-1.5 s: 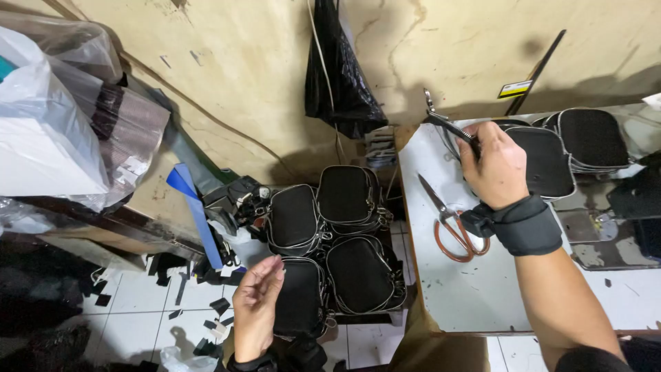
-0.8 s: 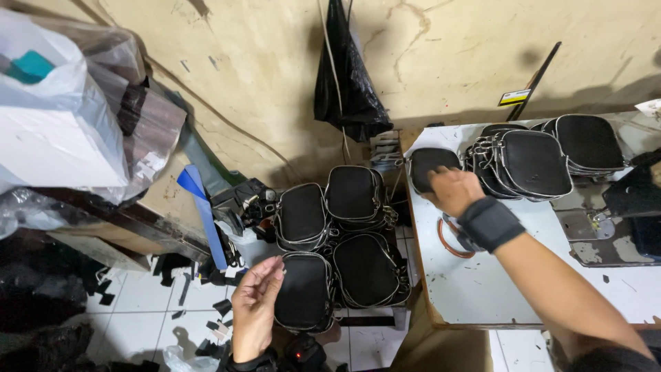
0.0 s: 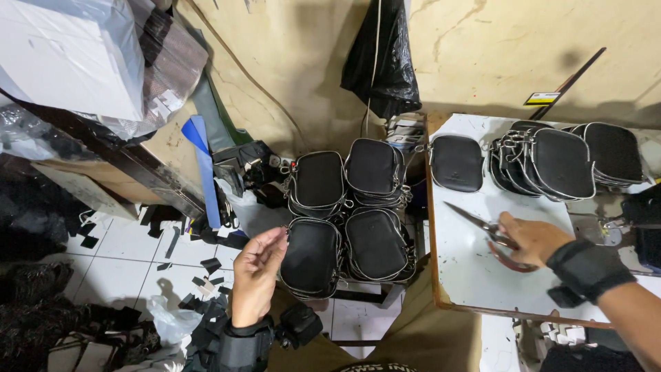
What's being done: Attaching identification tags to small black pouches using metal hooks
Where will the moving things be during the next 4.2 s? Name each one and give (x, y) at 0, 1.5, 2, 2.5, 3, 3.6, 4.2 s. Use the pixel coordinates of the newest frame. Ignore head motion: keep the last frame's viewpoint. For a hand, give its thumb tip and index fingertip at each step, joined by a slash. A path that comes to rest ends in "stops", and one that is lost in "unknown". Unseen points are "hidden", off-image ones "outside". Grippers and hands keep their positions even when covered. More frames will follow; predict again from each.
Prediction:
black pouch with white, grey-striped back: (376, 244) (374, 250) (300, 191) (333, 227) (327, 238) (318, 254) (320, 251)
left hand: (284, 247)/(280, 230) (284, 249)/(276, 237) (313, 212)/(307, 194) (307, 215)/(302, 203) (303, 214)/(298, 204) (308, 225)/(307, 218) (306, 224)/(301, 216)
right hand: (513, 259)/(504, 236) (362, 220)/(357, 210) (315, 234)/(321, 231) (341, 205)/(338, 177) (334, 215)/(327, 205) (331, 221)/(323, 213) (326, 223)/(320, 220)

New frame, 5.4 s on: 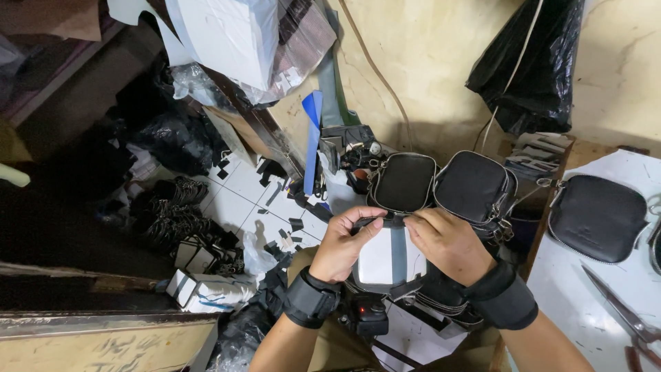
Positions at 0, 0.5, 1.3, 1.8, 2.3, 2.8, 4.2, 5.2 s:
left hand: (382, 218)/(382, 210) (381, 218)/(381, 209) (379, 216)/(381, 208) (386, 229)/(385, 217) (388, 223)/(388, 219) stops
right hand: (412, 225)/(408, 223) (411, 224)/(409, 221) (418, 218)/(416, 213) (413, 224)/(419, 203) (413, 225)/(404, 218) (407, 229)/(404, 222) (405, 221)/(402, 219) (411, 217)/(409, 217)

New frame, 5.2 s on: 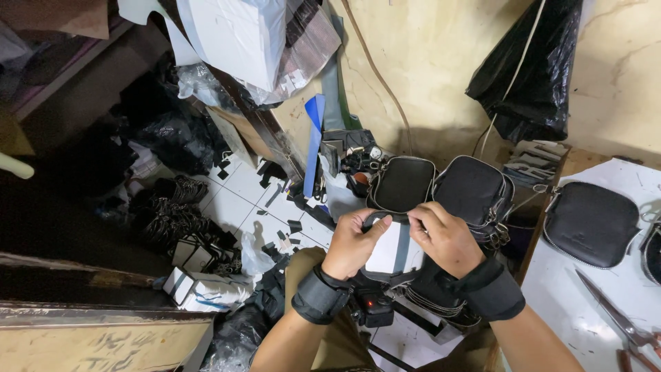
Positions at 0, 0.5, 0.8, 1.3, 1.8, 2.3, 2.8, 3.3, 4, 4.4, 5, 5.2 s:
black pouch with white, grey-striped back: (395, 247) (396, 246) (398, 245) (416, 197) (416, 203) (421, 216) (407, 229) (407, 229) (406, 231) (400, 234) (402, 240) (402, 240)
left hand: (393, 214)/(394, 220) (394, 215)/(394, 219) (400, 215)/(399, 214) (395, 228)/(386, 207) (387, 209)/(388, 205) (403, 222)/(403, 214) (388, 217)/(392, 216) (389, 216)/(395, 219) stops
right hand: (412, 219)/(410, 218) (419, 214)/(418, 210) (407, 228)/(410, 216) (448, 194)/(448, 200) (417, 215)/(438, 190) (411, 217)/(413, 219) (411, 229)/(406, 223) (402, 224)/(401, 220) (406, 227)/(407, 225) (409, 229)/(403, 226) (409, 229)/(402, 222) (405, 228)/(400, 220)

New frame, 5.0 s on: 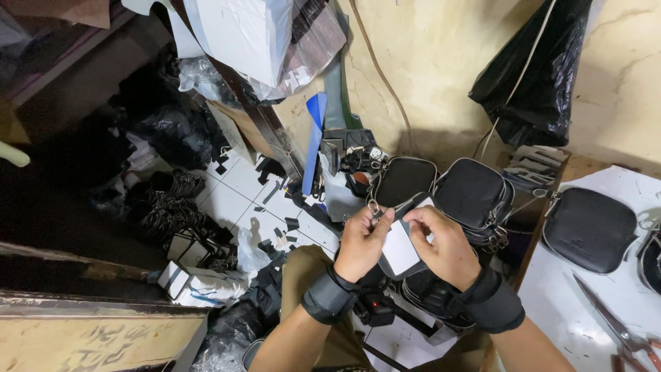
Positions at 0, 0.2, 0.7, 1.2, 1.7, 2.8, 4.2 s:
black pouch with white, grey-striped back: (405, 237) (405, 237) (405, 242) (398, 242) (399, 246) stops
left hand: (389, 211)/(393, 219) (393, 212)/(395, 220) (399, 215)/(401, 221) (390, 212)/(387, 228) (397, 216)/(385, 232) (394, 213)/(384, 231) (389, 214)/(380, 231)

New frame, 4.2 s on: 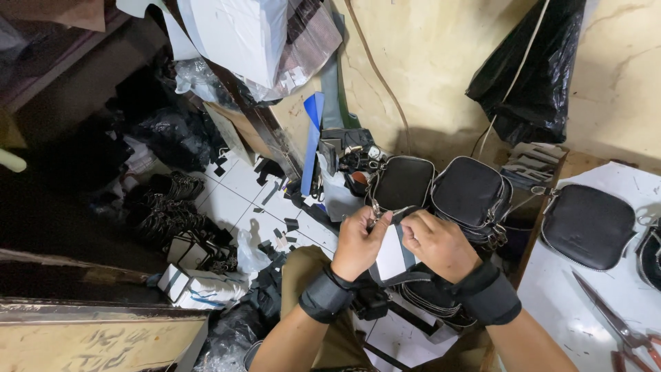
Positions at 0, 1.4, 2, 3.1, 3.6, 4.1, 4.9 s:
black pouch with white, grey-striped back: (396, 248) (396, 236) (406, 233) (414, 241) (404, 239) stops
left hand: (387, 215)/(378, 231) (375, 212)/(377, 221) (379, 214)/(392, 202) (399, 230)/(398, 226) (399, 233)/(390, 212) (397, 232)/(392, 211) (400, 230)/(404, 217)
right hand: (410, 227)/(407, 228) (425, 228)/(424, 222) (425, 212)/(430, 188) (432, 206)/(432, 191) (406, 225)/(403, 219) (419, 218)/(417, 216) (410, 222)/(410, 216)

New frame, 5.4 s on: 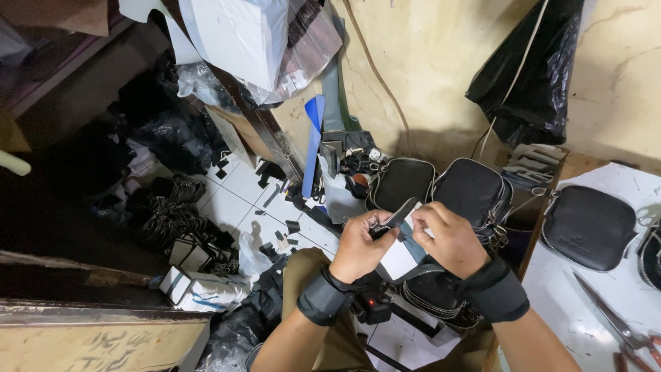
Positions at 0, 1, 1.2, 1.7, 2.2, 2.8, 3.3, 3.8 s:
black pouch with white, grey-striped back: (401, 242) (401, 237) (402, 237) (406, 229) (414, 233) (412, 236) (424, 236) (444, 234)
left hand: (398, 228)/(399, 221) (397, 226)/(401, 218) (397, 224)/(401, 219) (395, 221)/(400, 214) (400, 230)/(401, 220) (373, 239)/(368, 226) (378, 245)/(373, 241) (391, 240)/(392, 232)
right hand: (419, 222)/(415, 220) (415, 222)/(411, 218) (416, 224)/(418, 215) (422, 219)/(423, 222) (430, 206)/(431, 191) (438, 210)/(445, 200) (448, 205)/(454, 194) (482, 206)/(485, 191)

